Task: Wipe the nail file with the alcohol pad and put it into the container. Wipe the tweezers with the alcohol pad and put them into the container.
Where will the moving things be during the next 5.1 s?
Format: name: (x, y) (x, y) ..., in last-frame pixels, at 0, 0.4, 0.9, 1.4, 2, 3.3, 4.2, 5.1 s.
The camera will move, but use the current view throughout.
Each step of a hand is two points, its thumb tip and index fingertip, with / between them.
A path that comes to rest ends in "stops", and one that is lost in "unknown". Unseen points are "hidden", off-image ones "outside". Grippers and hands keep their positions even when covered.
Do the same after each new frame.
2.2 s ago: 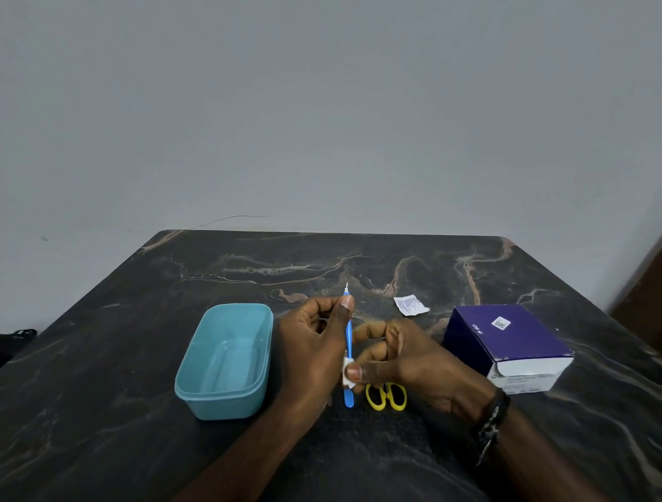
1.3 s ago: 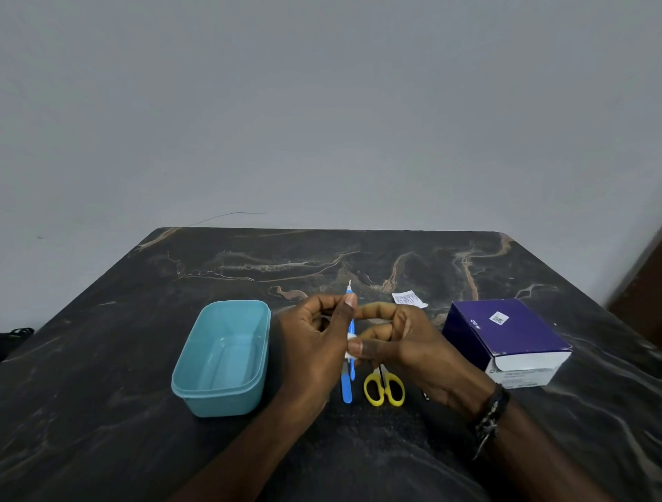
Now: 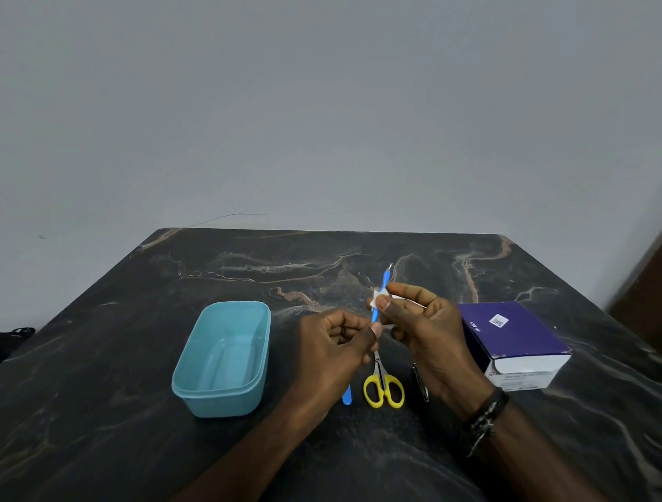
blue cuticle pusher: (379, 302) (397, 312) (372, 293) (250, 286) (243, 356) (237, 363) stops
metal tweezers: hidden hidden hidden (328, 374) (328, 374) (366, 283) (383, 304) (395, 311)
small white alcohol pad: (379, 298) (413, 278) (408, 278) (397, 286) (391, 290) (395, 287) (391, 291) (398, 291)
left hand: (376, 325)/(376, 328) (390, 337)/(389, 339) (370, 314)/(370, 315) (244, 300)/(239, 325) (239, 363)/(210, 355) (365, 282)/(368, 291) (379, 319)/(381, 305) (385, 326)/(389, 327)
right hand: (381, 299)/(384, 286) (413, 278)/(424, 267) (406, 275)/(427, 267) (394, 285)/(413, 274) (388, 288)/(407, 277) (401, 285)/(402, 272) (396, 289)/(402, 280) (397, 292)/(408, 274)

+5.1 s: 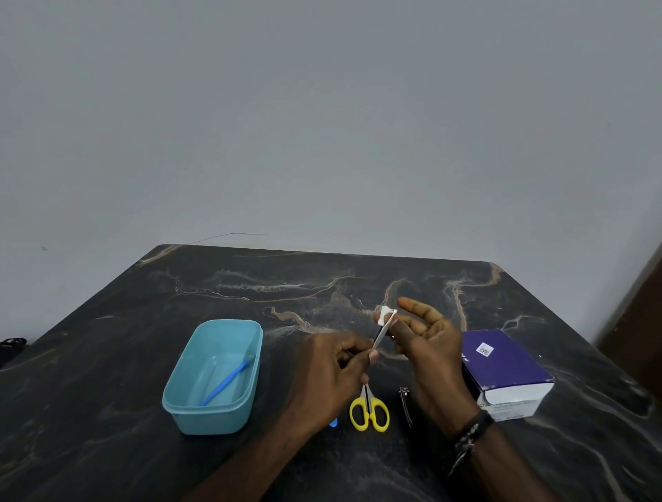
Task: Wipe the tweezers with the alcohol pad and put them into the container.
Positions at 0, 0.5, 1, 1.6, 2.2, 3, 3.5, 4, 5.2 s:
metal tweezers: (382, 335) (381, 333) (381, 334) (382, 334) (376, 333) (360, 319) (366, 323) (370, 333) (373, 337)
left hand: (372, 350)/(376, 351) (371, 350)/(375, 352) (371, 350)/(374, 351) (375, 352)/(377, 350) (370, 348)/(373, 346) (363, 338)/(357, 330) (365, 343)/(360, 334) (370, 349)/(368, 343) (377, 357)/(373, 344)
right hand: (385, 317)/(396, 299) (385, 318)/(394, 301) (384, 318)/(395, 301) (386, 317)/(398, 302) (378, 324)/(385, 305) (381, 320)/(382, 304) (380, 321)/(380, 307) (377, 320)/(383, 302) (380, 317)/(387, 293)

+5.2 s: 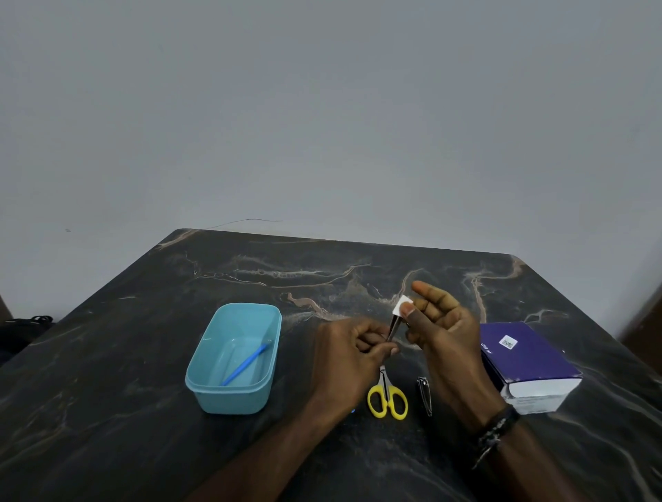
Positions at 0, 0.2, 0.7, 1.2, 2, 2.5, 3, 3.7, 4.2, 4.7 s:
metal tweezers: (394, 325) (389, 323) (386, 322) (388, 323) (388, 323) (387, 323) (383, 313) (335, 305) (373, 320) (382, 333)
small white alcohol pad: (402, 306) (398, 307) (386, 317) (387, 317) (385, 320) (384, 323) (402, 311) (377, 324) (393, 310) (387, 316)
left hand: (397, 346)/(393, 332) (395, 342)/(383, 324) (396, 345)/(384, 330) (396, 346)/(388, 337) (395, 342)/(388, 339) (390, 340)/(387, 340) (369, 318)/(368, 303) (324, 284)/(333, 288) (376, 322)/(381, 307) (386, 332)/(376, 301)
right hand: (401, 305)/(409, 281) (397, 306)/(405, 282) (387, 316)/(394, 291) (388, 317)/(396, 293) (388, 321)/(395, 295) (384, 323)/(387, 299) (401, 313)/(408, 289) (377, 324)/(384, 304) (399, 310)/(407, 295) (388, 317)/(393, 300)

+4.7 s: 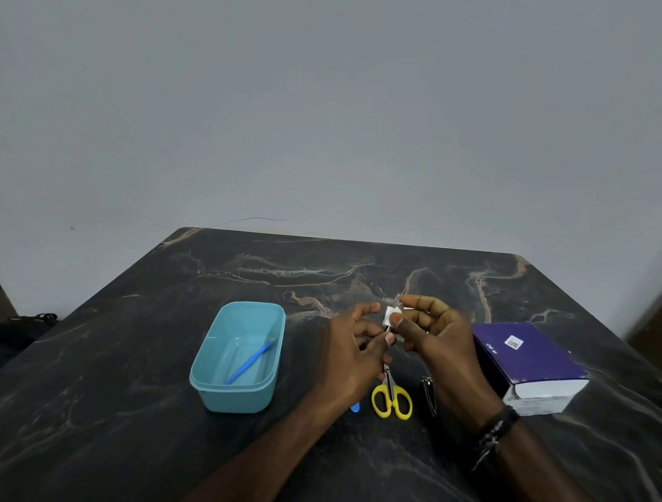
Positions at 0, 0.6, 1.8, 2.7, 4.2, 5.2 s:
metal tweezers: (387, 332) (386, 333) (396, 329) (393, 328) (264, 297) (260, 360)
small white alcohol pad: (392, 316) (390, 321) (405, 309) (400, 309) stops
left hand: (390, 332)/(380, 301) (384, 333)/(378, 302) (399, 343)/(383, 311) (392, 331)/(389, 313) (264, 298)/(261, 302) (359, 361)/(348, 355)
right hand: (393, 317)/(398, 299) (386, 325)/(393, 304) (402, 312)/(412, 298) (403, 312)/(410, 299) stops

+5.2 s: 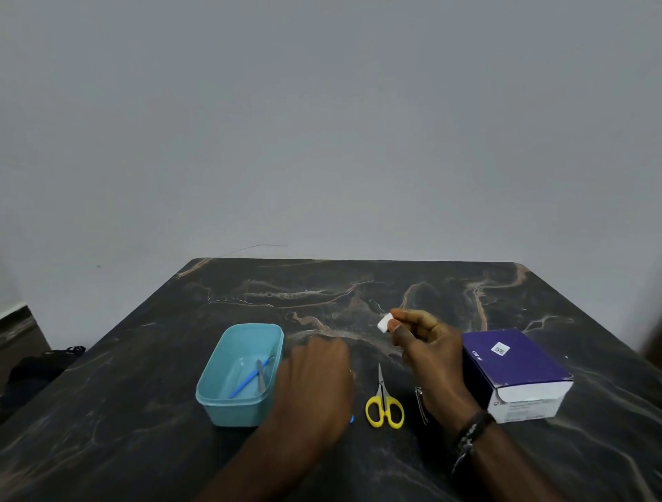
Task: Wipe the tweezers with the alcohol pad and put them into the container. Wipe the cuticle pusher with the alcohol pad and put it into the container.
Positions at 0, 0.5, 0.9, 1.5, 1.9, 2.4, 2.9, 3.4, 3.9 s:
blue-handled nail file: (352, 418) (350, 381) (349, 358) (369, 326) (370, 330) (371, 331) (370, 333) (375, 342) (375, 340)
left hand: (349, 373)/(339, 368) (349, 395)/(344, 379) (344, 359)/(339, 356) (371, 335)/(369, 343) (371, 339)/(369, 345) (372, 339)/(369, 345) (372, 340)/(369, 346) (379, 347)/(375, 350) (377, 345)/(374, 351)

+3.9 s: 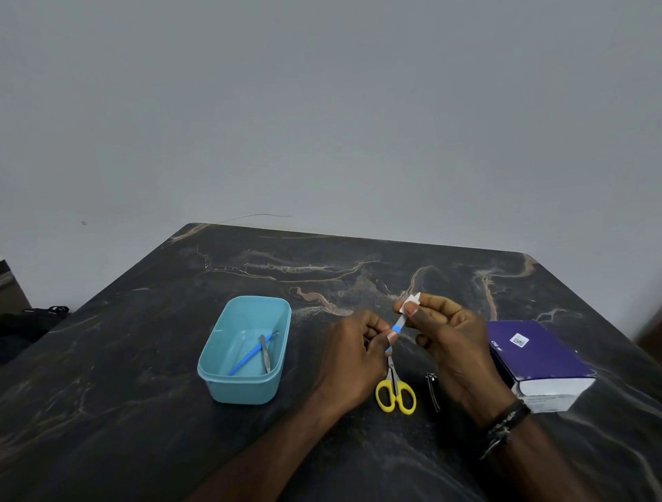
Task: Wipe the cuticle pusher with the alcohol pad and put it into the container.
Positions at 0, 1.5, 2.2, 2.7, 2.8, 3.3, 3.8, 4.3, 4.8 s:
blue-handled nail file: (399, 324) (397, 318) (397, 324) (364, 307) (361, 308) (360, 298) (376, 308) (389, 319) (399, 328)
small white alcohol pad: (411, 302) (400, 307) (420, 298) (386, 327) (374, 338) (366, 344) (393, 311) (396, 308) (409, 305)
left hand: (393, 328)/(390, 334) (389, 327)/(388, 332) (384, 329)/(387, 335) (349, 285)/(337, 281) (352, 288)/(335, 280) (361, 296)/(354, 287) (373, 312)/(374, 296) (385, 326)/(391, 311) (392, 336)/(388, 310)
right hand: (407, 306)/(408, 298) (400, 306)/(394, 306) (420, 295)/(412, 298) (385, 321)/(382, 330) (372, 333)/(370, 341) (364, 336)/(361, 346) (399, 309)/(389, 309) (401, 307)/(391, 304) (402, 310)/(410, 295)

